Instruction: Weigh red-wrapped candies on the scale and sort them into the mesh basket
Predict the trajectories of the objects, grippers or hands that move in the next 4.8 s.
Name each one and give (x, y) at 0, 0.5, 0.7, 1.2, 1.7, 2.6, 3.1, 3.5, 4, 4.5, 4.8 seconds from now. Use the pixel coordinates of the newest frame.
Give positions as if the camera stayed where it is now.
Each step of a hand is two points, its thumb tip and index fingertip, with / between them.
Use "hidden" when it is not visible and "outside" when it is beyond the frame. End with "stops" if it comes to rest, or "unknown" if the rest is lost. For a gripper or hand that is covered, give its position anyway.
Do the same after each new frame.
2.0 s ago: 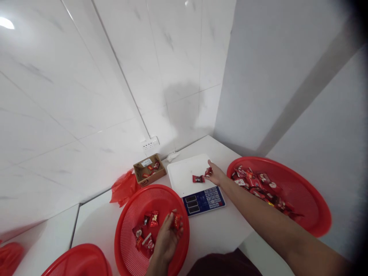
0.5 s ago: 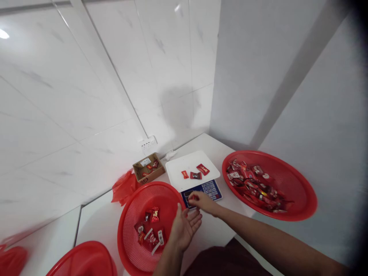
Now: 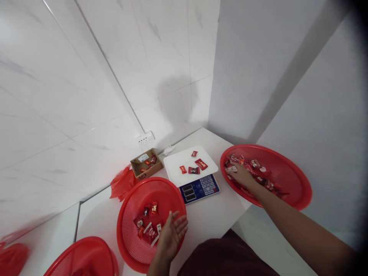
small red candy: hidden hidden hidden hidden hidden (203, 168) (213, 169) stops
large red packet: hidden hidden (246, 178) (260, 178) (263, 177) (193, 214) (196, 216) (193, 213) (180, 209) (197, 227) (192, 219)
red patterned candy: hidden hidden hidden hidden hidden hidden hidden (199, 204) (200, 198) (193, 156) (193, 156)
dark red and white candy: hidden hidden hidden hidden hidden hidden hidden hidden hidden (189, 209) (193, 179)
left hand: (172, 211)/(178, 212) (180, 207)/(184, 208) (181, 208)/(184, 207) (184, 208)/(186, 207) (187, 208)/(188, 207) (190, 209)/(186, 201) (191, 210)/(188, 202) (186, 207)/(184, 199) (176, 204)/(178, 203) (195, 219)/(196, 211) (188, 214)/(188, 211)
right hand: (227, 171)/(228, 164) (248, 182)/(247, 174) (256, 178)/(256, 172) (267, 168)/(268, 169) (268, 167)/(268, 166) (197, 172)/(196, 167) (191, 206)/(189, 208) (194, 201)/(191, 203) (198, 190)/(197, 190) (193, 208)/(192, 207) (197, 177)/(197, 178)

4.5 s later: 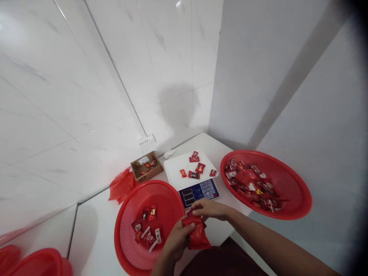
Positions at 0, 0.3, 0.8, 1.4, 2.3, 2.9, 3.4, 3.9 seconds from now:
red mesh basket: (149, 228) (149, 228) (149, 228) (149, 228) (150, 228) (144, 221) hidden hidden
small red candy: (213, 173) (213, 173) (213, 173) (213, 173) (213, 173) (212, 172) (203, 172) hidden
large red packet: (197, 233) (191, 224) (197, 233) (206, 236) (246, 176) stops
dark red and white candy: (189, 214) (193, 183) (188, 159) (188, 159) (188, 159) (188, 159) (188, 159) hidden
left hand: (195, 223)/(196, 216) (188, 217)/(188, 215) (197, 234)/(193, 219) (205, 236)/(203, 237) (182, 237)/(176, 214) (169, 245)/(166, 221) unknown
right hand: (193, 212)/(192, 211) (198, 181)/(197, 182) (194, 226)/(194, 226) (203, 228)/(207, 231) (247, 188)/(248, 186) (210, 173)/(208, 167) (194, 159)/(194, 154) (187, 173)/(183, 171)

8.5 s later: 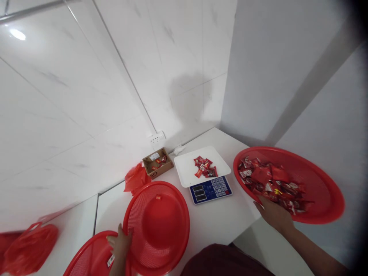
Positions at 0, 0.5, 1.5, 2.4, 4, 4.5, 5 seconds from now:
red mesh basket: hidden (163, 222) (162, 214) stops
red and gold candy: hidden hidden (205, 158) (205, 158) (194, 173) (182, 192) (167, 217)
rectangular red candy: hidden hidden (199, 154) (199, 154) (199, 154) (203, 160) (177, 191)
right hand: (257, 200)/(255, 196) (228, 186)/(229, 176) (196, 172)/(193, 168) (183, 175)/(180, 171) (195, 175)/(193, 171) (207, 168)/(204, 166) (189, 191)/(184, 189)

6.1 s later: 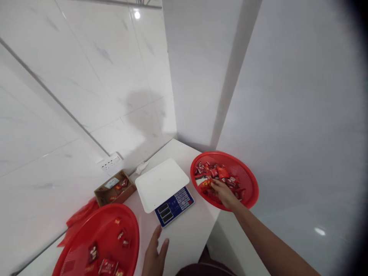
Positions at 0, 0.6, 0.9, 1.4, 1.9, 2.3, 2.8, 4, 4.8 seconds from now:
red and yellow packet: (204, 183) (171, 215) (166, 180) stops
red and yellow packet: hidden hidden hidden hidden (221, 187) (182, 215) (162, 225) (172, 233) (172, 231)
red and white candy: hidden hidden hidden hidden (223, 177) (185, 195) (178, 191) (179, 180) (179, 180)
left hand: (167, 238)/(162, 226) (168, 226)/(165, 223) (165, 236)/(164, 231) (164, 246)/(163, 243) (166, 244)/(166, 242) (178, 226)/(175, 209) (160, 236)/(155, 220) (164, 225)/(167, 222) (168, 229)/(169, 223)
right hand: (210, 184)/(206, 181) (174, 212)/(175, 215) (191, 184)/(191, 177) (212, 193)/(211, 182) (218, 177)/(218, 176) (184, 197)/(183, 194) (178, 195)/(177, 191) (178, 230)/(171, 226) (175, 224)/(174, 226)

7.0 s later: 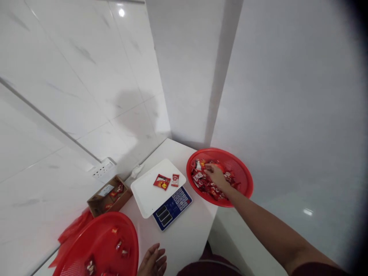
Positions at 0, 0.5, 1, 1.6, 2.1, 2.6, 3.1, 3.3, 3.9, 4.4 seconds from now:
handful of red candies: hidden (212, 183) (212, 179) (201, 183) (166, 243) (153, 247) (148, 267) outside outside (170, 275)
dark red candy: hidden hidden hidden hidden hidden (173, 240) (186, 234) (180, 219) (159, 196) (159, 196)
long red and gold packet: hidden hidden hidden (211, 195) (187, 260) (182, 252) hidden hidden hidden hidden
left hand: (158, 247)/(156, 243) (164, 244)/(160, 242) (165, 242)/(161, 240) (174, 228)/(171, 221) (166, 236)/(166, 228) (150, 238)/(153, 232) (149, 256)/(149, 254) outside unknown
right hand: (205, 170)/(203, 165) (211, 196)/(206, 179) (212, 183)/(209, 175) (199, 189)/(197, 179) (169, 246)/(163, 244) (166, 238)/(164, 230) (182, 240)/(176, 223) (174, 225)/(173, 205) outside/(185, 273) outside

